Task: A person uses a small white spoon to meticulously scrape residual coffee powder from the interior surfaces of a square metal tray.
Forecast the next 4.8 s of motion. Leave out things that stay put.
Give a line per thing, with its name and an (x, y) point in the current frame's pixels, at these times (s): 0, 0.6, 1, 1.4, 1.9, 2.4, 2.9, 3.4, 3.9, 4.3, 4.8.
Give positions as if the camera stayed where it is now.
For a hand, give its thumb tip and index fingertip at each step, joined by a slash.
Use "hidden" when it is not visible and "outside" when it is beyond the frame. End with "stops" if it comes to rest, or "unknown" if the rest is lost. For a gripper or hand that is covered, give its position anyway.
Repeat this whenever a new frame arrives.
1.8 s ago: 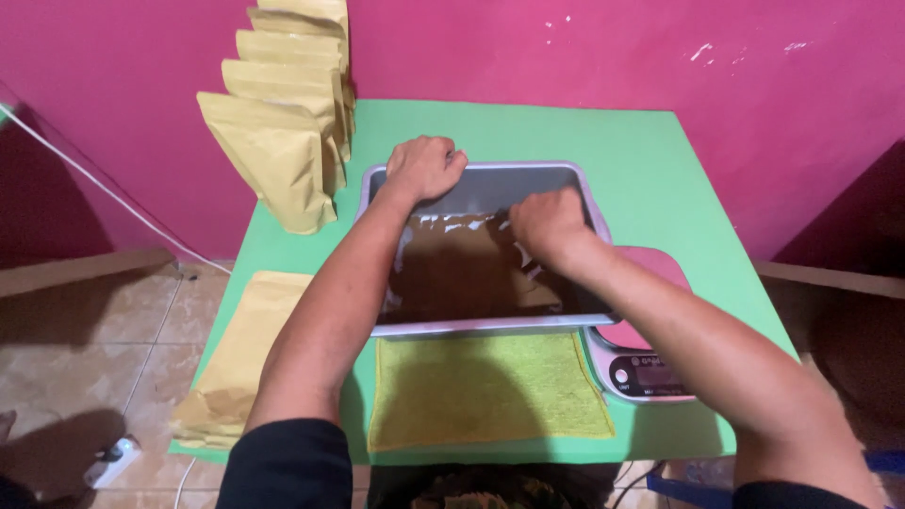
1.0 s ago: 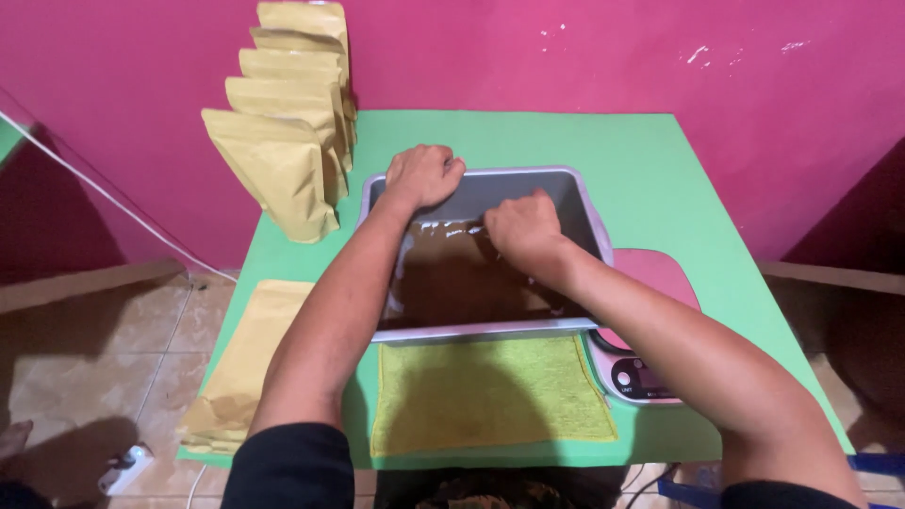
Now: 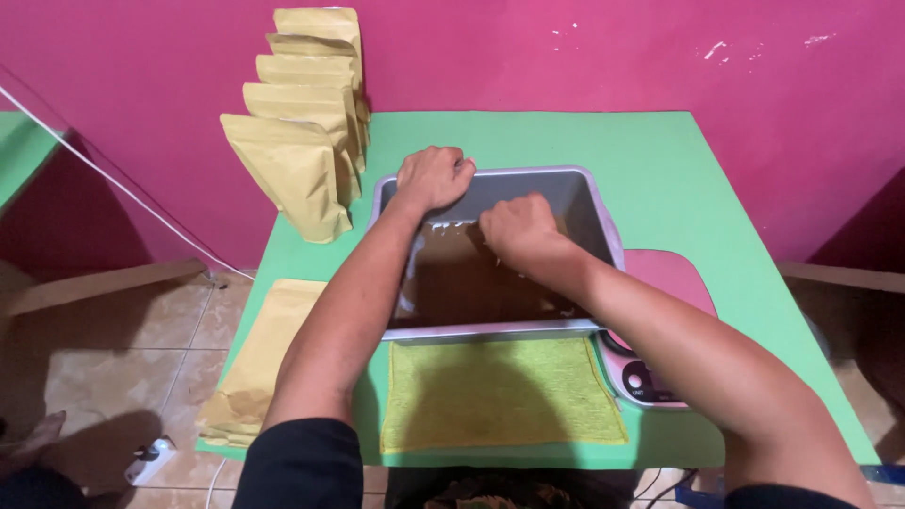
small white spoon: (526, 234) (505, 222) (487, 221) (480, 208) (500, 228) (483, 237) (479, 232) (514, 211) (505, 222) (462, 232) (466, 224)
left hand: (472, 163)/(456, 176) (469, 160)/(456, 174) (472, 157)/(447, 178) (472, 156)/(449, 178) (468, 157)/(445, 178) (471, 158)/(449, 178) (470, 157)/(448, 177) (469, 157)/(447, 178) (468, 157)/(447, 179) (467, 157)/(445, 179) (461, 147)/(445, 173)
right hand: (501, 222)/(502, 237) (501, 210)/(501, 219) (475, 226)/(480, 229) (485, 202)/(487, 206) (491, 230)/(502, 225) (475, 243)/(478, 244) (469, 237)/(474, 237) (492, 216)/(501, 208) (486, 238)/(494, 226) (453, 239)/(460, 239) (459, 234)/(466, 227)

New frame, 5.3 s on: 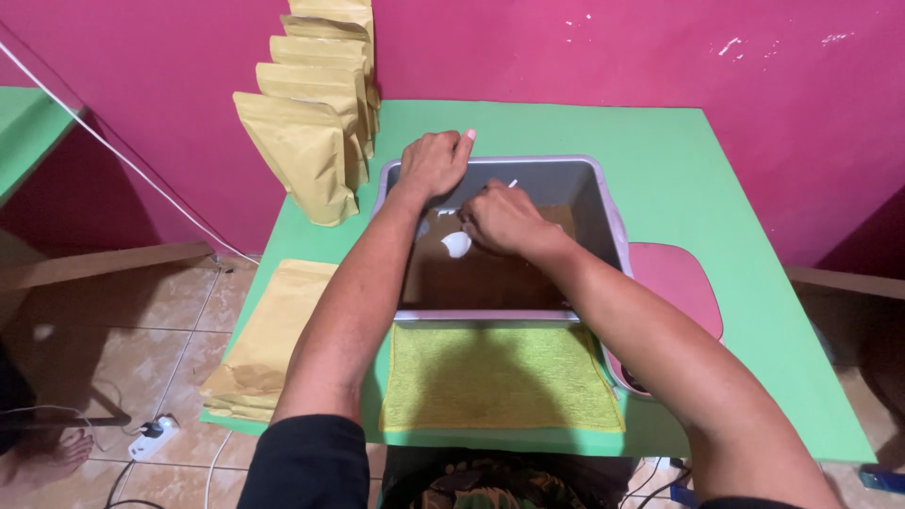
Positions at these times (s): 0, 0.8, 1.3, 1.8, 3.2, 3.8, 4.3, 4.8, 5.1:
small white spoon: (475, 225) (500, 214) (489, 220) (504, 213) (488, 228) (482, 227) (499, 223) (484, 216) (485, 219)
right hand: (467, 224)/(479, 224) (487, 208)/(497, 206) (478, 217)/(487, 215) (491, 213)/(499, 209) (474, 225)/(485, 227) (465, 235)/(475, 232) (482, 225)/(496, 221) (474, 222)/(484, 217) (466, 221)/(476, 222)

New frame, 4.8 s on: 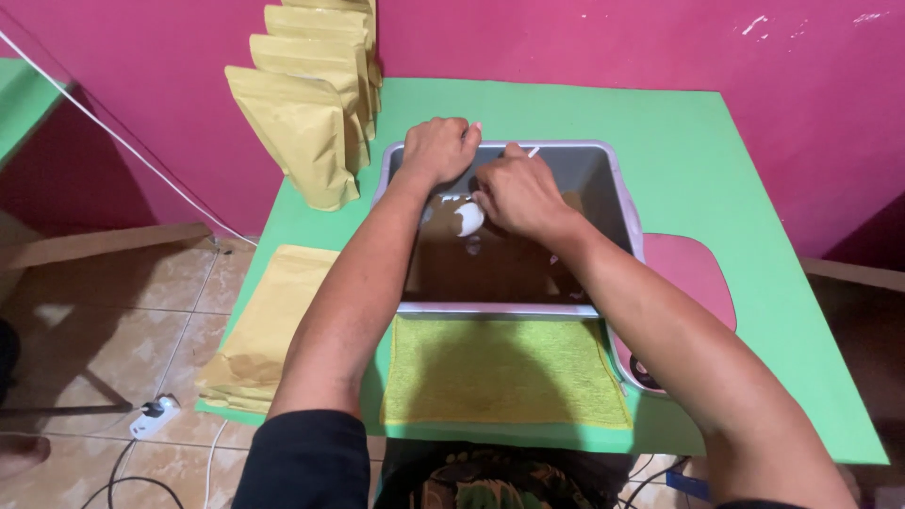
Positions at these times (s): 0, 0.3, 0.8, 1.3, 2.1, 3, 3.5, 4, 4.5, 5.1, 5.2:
small white spoon: (489, 198) (490, 201) (494, 212) (490, 222) (487, 220) (495, 207) (493, 209) (496, 202) (501, 205) stops
left hand: (479, 127)/(461, 148) (480, 127)/(463, 147) (479, 127)/(462, 148) (479, 127)/(461, 148) (480, 127)/(463, 148) (481, 128)/(464, 147) (480, 32)/(486, 59) unknown
right hand: (478, 204)/(489, 199) (470, 203)/(481, 204) (482, 217)/(486, 222) (477, 223)/(483, 222) (477, 226)/(479, 228) (480, 215)/(483, 215) (487, 210)/(486, 216) (488, 200)/(493, 203) (489, 205)/(499, 206) stops

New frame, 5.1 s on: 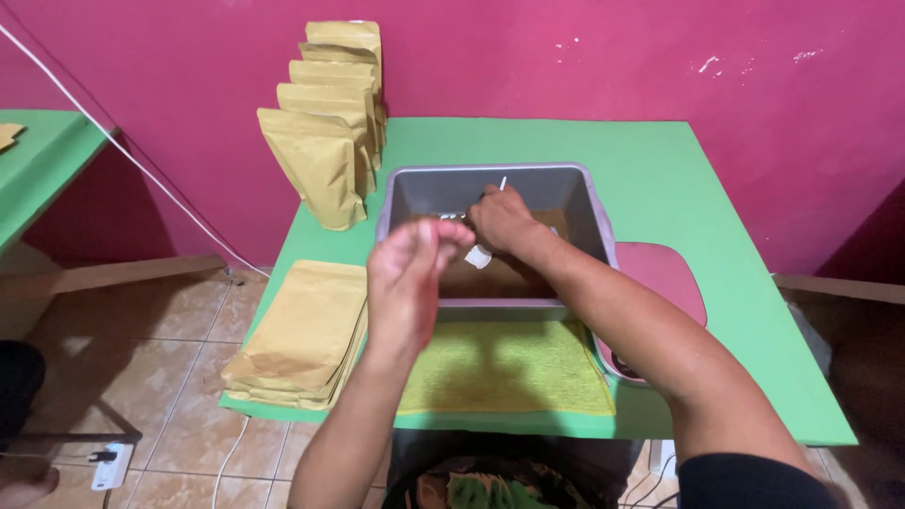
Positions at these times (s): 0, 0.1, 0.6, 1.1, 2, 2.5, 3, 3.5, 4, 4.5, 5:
small white spoon: (488, 229) (490, 228) (502, 215) (482, 221) (486, 234) (503, 236) (531, 223) (521, 199) (551, 205) (544, 221) (543, 250)
left hand: (429, 227)/(457, 228) (425, 171)/(457, 200) (465, 150)/(457, 154) (467, 160)/(464, 168) (481, 163)/(467, 170) (486, 161)/(476, 176) (484, 162)/(475, 179) (444, 151)/(444, 166) (465, 153)/(451, 173) stops
right hand: (477, 227)/(483, 229) (478, 232)/(485, 228) (489, 219)/(497, 206) (470, 226)/(477, 218) (474, 240)/(481, 238) (493, 229)/(498, 234) (519, 220)/(523, 222) (524, 194)/(529, 195) (544, 191)/(550, 197) (544, 227)/(542, 231) (540, 241)/(532, 244)

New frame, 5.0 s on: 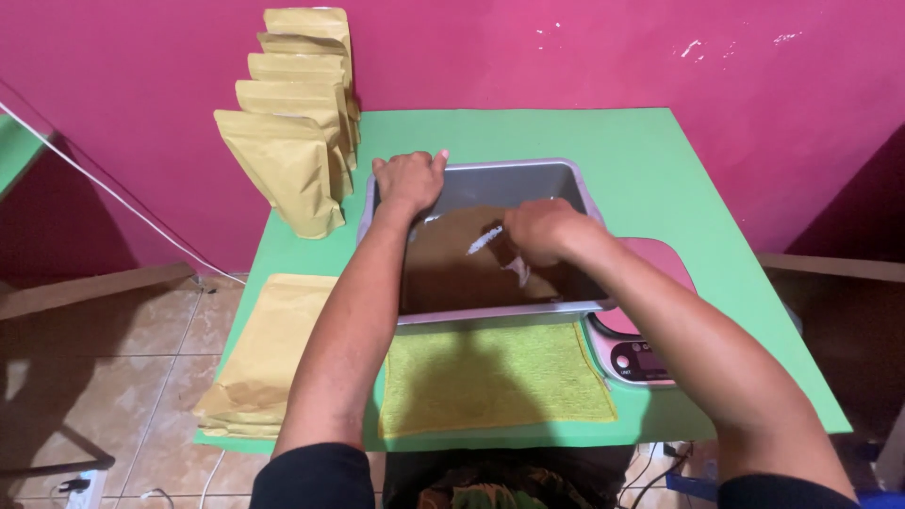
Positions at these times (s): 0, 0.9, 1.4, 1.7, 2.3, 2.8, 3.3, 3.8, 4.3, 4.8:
small white spoon: (532, 247) (530, 220) (541, 203) (500, 201) (523, 225) (507, 243) (489, 226) (478, 200) (537, 232) (542, 246)
right hand: (529, 239)/(520, 241) (537, 208)/(538, 210) (541, 183)/(542, 194) (505, 187)/(506, 196) (518, 204)/(518, 207) (509, 240)/(505, 238) (480, 224)/(481, 231) (475, 189)/(474, 201) (516, 205)/(519, 220) (531, 252)/(525, 243)

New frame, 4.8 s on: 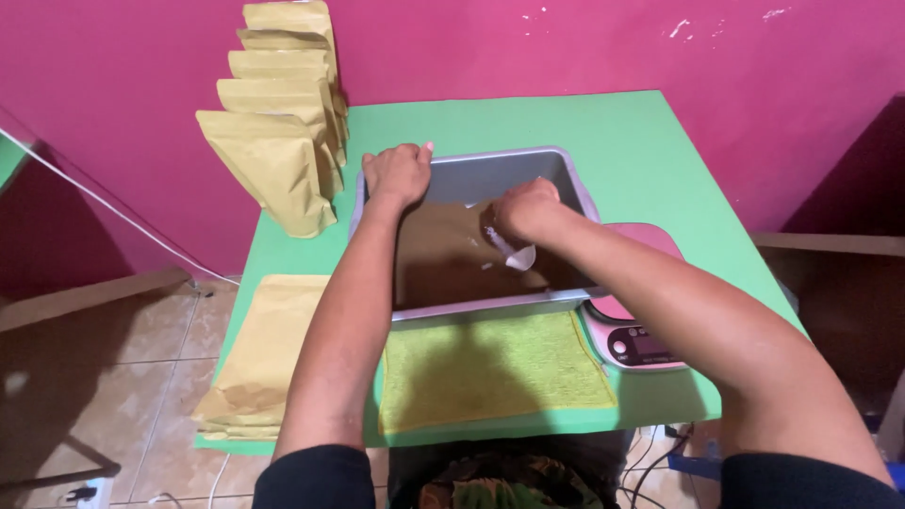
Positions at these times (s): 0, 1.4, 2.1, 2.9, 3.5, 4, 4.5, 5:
gray rectangular tray: (475, 232) (471, 236) (471, 236) (475, 236) (463, 241) (459, 247) (461, 254) (453, 247)
small white spoon: (529, 236) (517, 224) (496, 250) (496, 200) (485, 198) (489, 208) (505, 213) (450, 223)
left hand: (425, 145)/(421, 167) (421, 148)/(417, 168) (419, 149)/(416, 170) (423, 148)/(417, 172) (441, 152)/(413, 174) (438, 155)/(412, 179) (443, 160)/(414, 185) (437, 152)/(407, 169)
right hand: (518, 243)/(512, 234) (509, 214)/(511, 220) (497, 263)/(480, 245) (497, 180)/(498, 186) (482, 181)/(486, 195) (488, 201)/(495, 205) (506, 209)/(515, 213) (451, 213)/(461, 223)

